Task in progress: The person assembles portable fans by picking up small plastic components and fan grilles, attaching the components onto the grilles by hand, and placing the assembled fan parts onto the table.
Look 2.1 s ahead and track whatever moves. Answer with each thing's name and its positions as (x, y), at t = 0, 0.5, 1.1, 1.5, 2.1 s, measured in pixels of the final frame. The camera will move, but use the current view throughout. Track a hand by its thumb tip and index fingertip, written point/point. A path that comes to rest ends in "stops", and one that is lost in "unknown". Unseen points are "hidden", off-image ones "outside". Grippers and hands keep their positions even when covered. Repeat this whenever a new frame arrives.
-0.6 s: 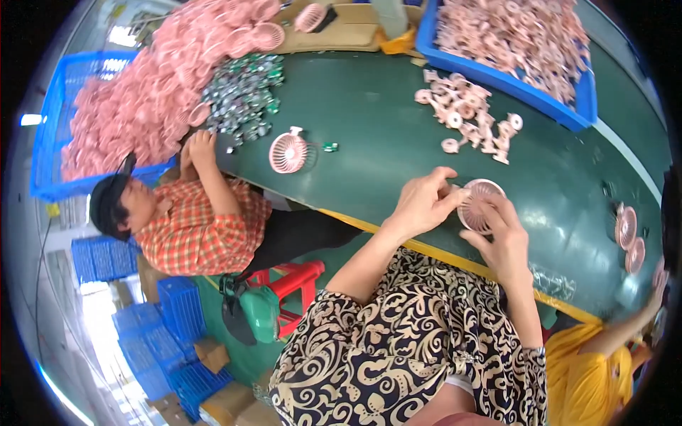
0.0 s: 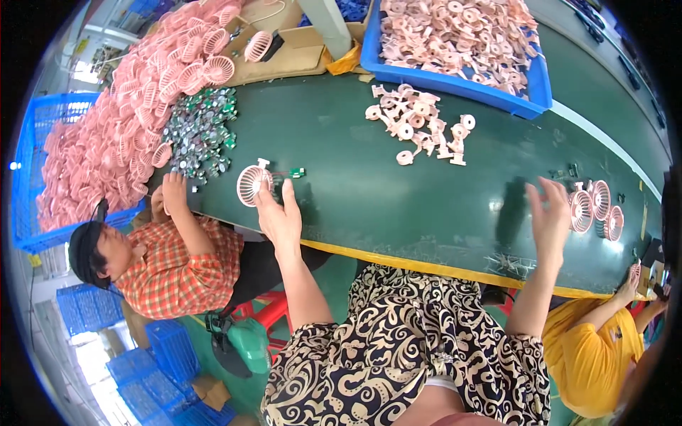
pink fan grille with wired circuit board: (254, 185) (397, 204) (422, 210) (431, 216) (432, 216)
small pink plastic cover piece: (458, 141) (465, 137) (520, 205) (525, 210) (423, 215)
left hand: (286, 182)/(264, 178) (401, 232)/(391, 219) (385, 212)/(382, 200) (393, 213)/(391, 209) (394, 213)/(393, 212)
right hand: (533, 188)/(541, 178) (469, 147)/(475, 134) (515, 201)/(527, 183) (523, 213)/(531, 200) (428, 223)/(431, 213)

